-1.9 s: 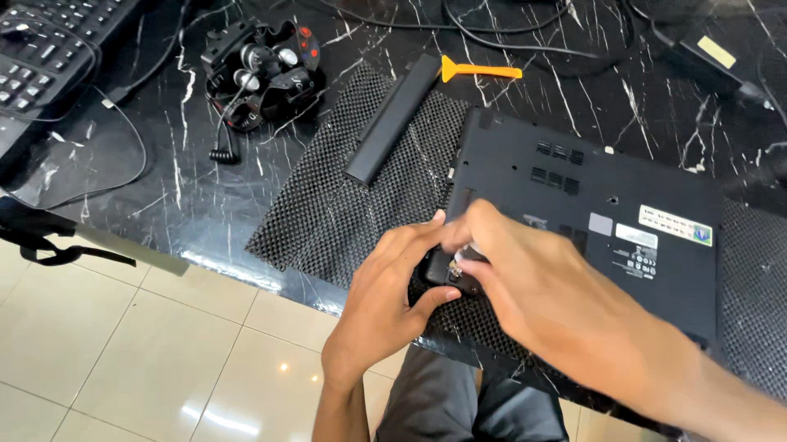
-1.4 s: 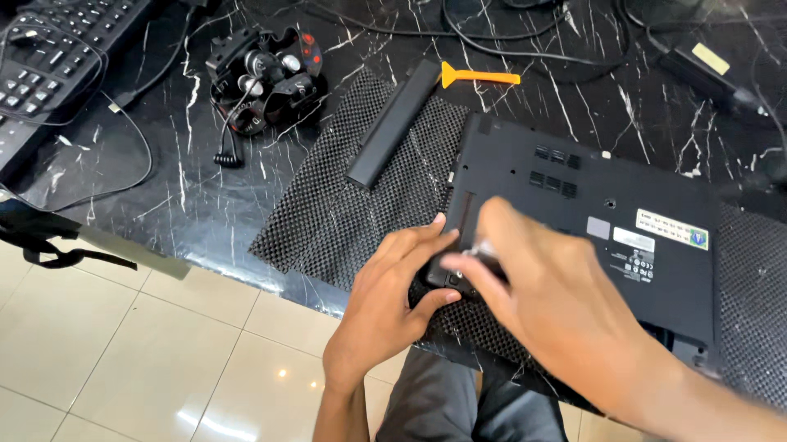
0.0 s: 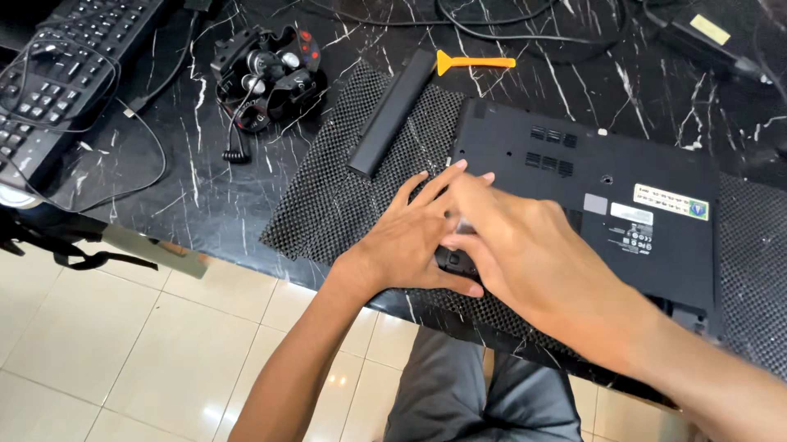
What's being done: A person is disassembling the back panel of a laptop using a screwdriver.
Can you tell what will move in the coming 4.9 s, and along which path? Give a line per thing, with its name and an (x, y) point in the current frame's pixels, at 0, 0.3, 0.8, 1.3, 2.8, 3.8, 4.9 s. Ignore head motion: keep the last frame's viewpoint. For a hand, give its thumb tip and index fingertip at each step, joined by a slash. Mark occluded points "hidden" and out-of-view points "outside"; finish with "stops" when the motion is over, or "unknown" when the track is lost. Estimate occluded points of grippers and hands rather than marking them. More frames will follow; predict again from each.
grey and black precision screwdriver: (464, 226) (472, 225) (470, 227) (543, 263) (496, 251) (499, 257) (503, 252)
left hand: (483, 299)/(497, 232) (487, 298)/(494, 178) (485, 298)/(492, 181) (485, 300)/(513, 218) (487, 296)/(508, 220) (490, 293)/(508, 219) (497, 292)/(507, 227)
right hand: (481, 245)/(450, 230) (466, 250)/(466, 235) (458, 248)/(462, 218) (526, 272)/(538, 249) (478, 266)/(526, 258) (489, 267)/(512, 249) (502, 271)/(508, 268)

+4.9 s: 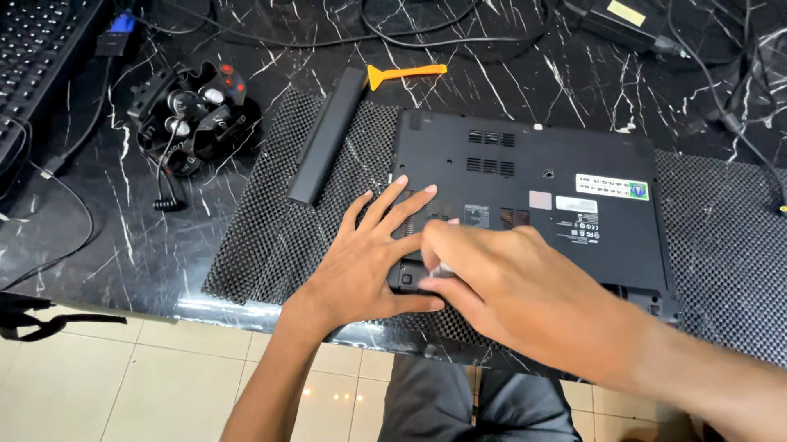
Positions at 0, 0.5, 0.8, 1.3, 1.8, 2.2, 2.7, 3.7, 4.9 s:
left hand: (447, 307)/(451, 238) (446, 305)/(451, 235) (448, 307)/(437, 255) (438, 306)/(433, 286) (442, 296)/(435, 291) (444, 297)/(413, 297) (448, 304)/(439, 281) (448, 309)/(444, 283) (448, 310)/(413, 302)
right hand: (444, 288)/(447, 285) (417, 279)/(460, 274) (431, 282)/(459, 282) (433, 282)/(452, 264) (437, 284)/(454, 279) (483, 283)/(447, 287) (427, 273)/(450, 245) (431, 272)/(456, 249) (424, 275)/(445, 251)

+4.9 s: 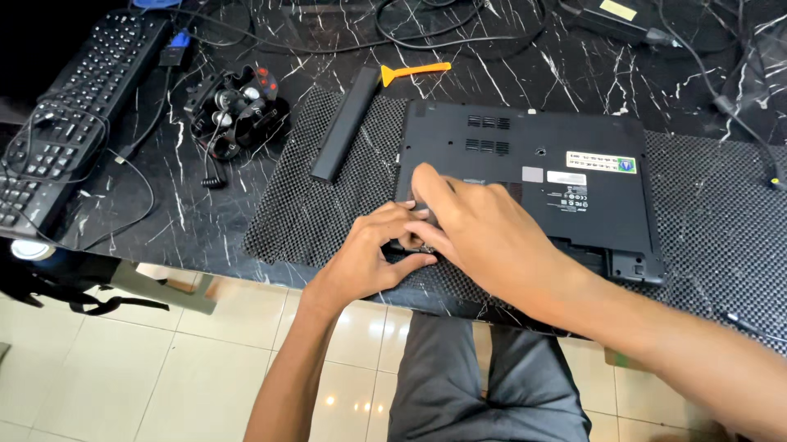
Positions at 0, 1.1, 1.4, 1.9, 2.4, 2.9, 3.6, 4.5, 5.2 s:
grey and black precision screwdriver: (425, 217) (492, 218) (472, 188) (450, 176) (456, 165) (464, 163) (469, 173) (591, 212) (656, 228)
left hand: (438, 262)/(408, 255) (419, 259)/(409, 238) (376, 240)/(362, 214) (397, 218)/(388, 195) (385, 194)/(388, 194) (396, 200)/(393, 195) (395, 216)/(386, 210) (465, 213)/(471, 214) (536, 222)/(538, 216)
right hand: (414, 226)/(429, 202) (481, 217)/(509, 199) (459, 192)/(489, 164) (441, 181)/(463, 157) (448, 164)/(473, 142) (454, 156)/(482, 144) (453, 179)/(496, 144) (595, 204)/(643, 194) (656, 220)/(723, 227)

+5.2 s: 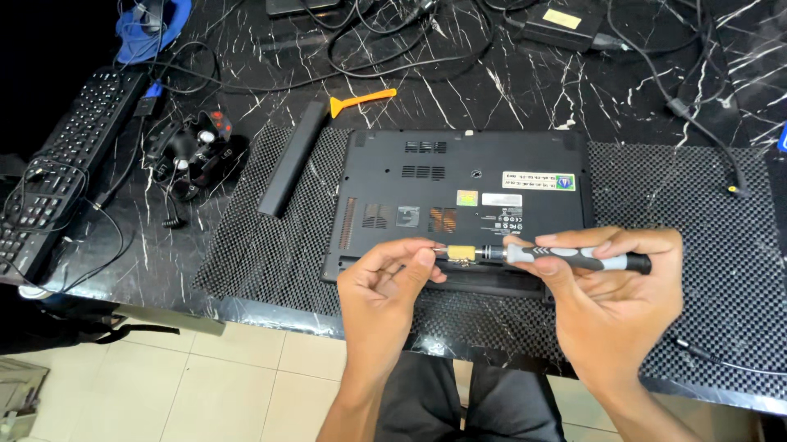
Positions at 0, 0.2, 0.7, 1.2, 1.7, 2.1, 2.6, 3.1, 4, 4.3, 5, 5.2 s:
grey and black precision screwdriver: (544, 257) (529, 256) (490, 218) (473, 225) (432, 230) (431, 222) (432, 220) (430, 216) (437, 218) (487, 227) (692, 282) (698, 297)
left hand: (429, 254)/(435, 247) (415, 258)/(421, 251) (315, 239)/(330, 212) (425, 268)/(418, 244) (435, 262)/(418, 251) (434, 259)/(416, 254) (433, 259)/(416, 251) (429, 257)/(414, 251) (429, 261)/(414, 247) (436, 260)/(446, 254) (577, 263)/(584, 266) (554, 244)/(560, 249)
right hand: (545, 248)/(603, 255) (524, 249)/(582, 252) (474, 222)/(512, 174) (456, 238)/(465, 186) (431, 244)/(421, 248) (402, 244)/(438, 217) (405, 237)/(429, 218) (407, 237)/(422, 215) (425, 236)/(417, 213) (466, 239)/(479, 201) (674, 282)/(736, 265) (683, 293)/(766, 290)

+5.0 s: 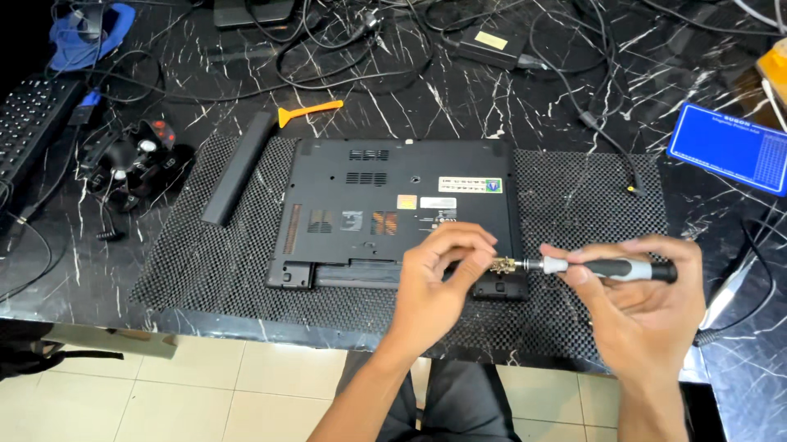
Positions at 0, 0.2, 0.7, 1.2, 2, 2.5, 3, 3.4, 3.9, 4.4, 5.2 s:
grey and black precision screwdriver: (583, 268) (588, 280) (587, 282) (578, 282) (570, 246) (534, 257) (515, 241) (513, 254) (511, 249) (512, 251) (509, 258)
left hand: (492, 256)/(498, 258) (474, 240)/(480, 245) (478, 247)/(479, 249) (475, 248)/(478, 251) (511, 315)/(504, 275) (505, 312)/(493, 283) (507, 310)/(495, 282) (508, 309)/(492, 285) (507, 309)/(488, 282) (507, 305)/(483, 281) (507, 307)/(481, 284)
right hand: (570, 268)/(614, 251) (578, 278)/(636, 271) (583, 287)/(642, 300) (574, 283)/(638, 299) (548, 262)/(583, 200) (518, 265)/(527, 240) (493, 265)/(516, 222) (513, 272)/(502, 268) (508, 269)/(509, 269) (522, 272)/(511, 272) (528, 274)/(525, 275)

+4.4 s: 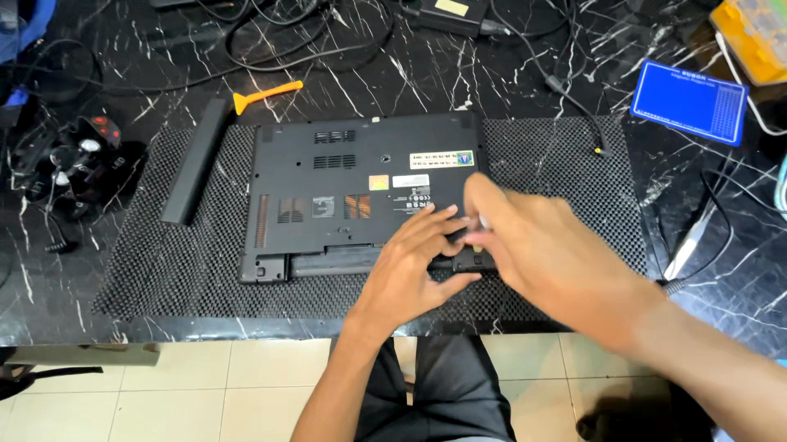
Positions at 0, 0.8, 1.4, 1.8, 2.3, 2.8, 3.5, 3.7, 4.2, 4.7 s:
grey and black precision screwdriver: (481, 226) (478, 233) (489, 226) (488, 227) (497, 218) (486, 233) (483, 232) (492, 227) (503, 227) (511, 210)
left hand: (480, 280)/(455, 258) (481, 282)/(454, 261) (480, 281)/(454, 260) (478, 282)/(452, 261) (478, 281)/(451, 259) (478, 285)/(451, 265) (478, 287)/(451, 263) (476, 286)/(452, 259) (479, 273)/(472, 249) (443, 248)/(465, 254)
right hand: (491, 246)/(481, 247) (497, 247)/(494, 249) (485, 240)/(493, 237) (472, 231)/(506, 222) (472, 236)/(499, 209) (481, 248)/(481, 238) (468, 246)/(485, 224) (476, 235)/(495, 220) (486, 245)/(487, 220) (478, 225)/(500, 183)

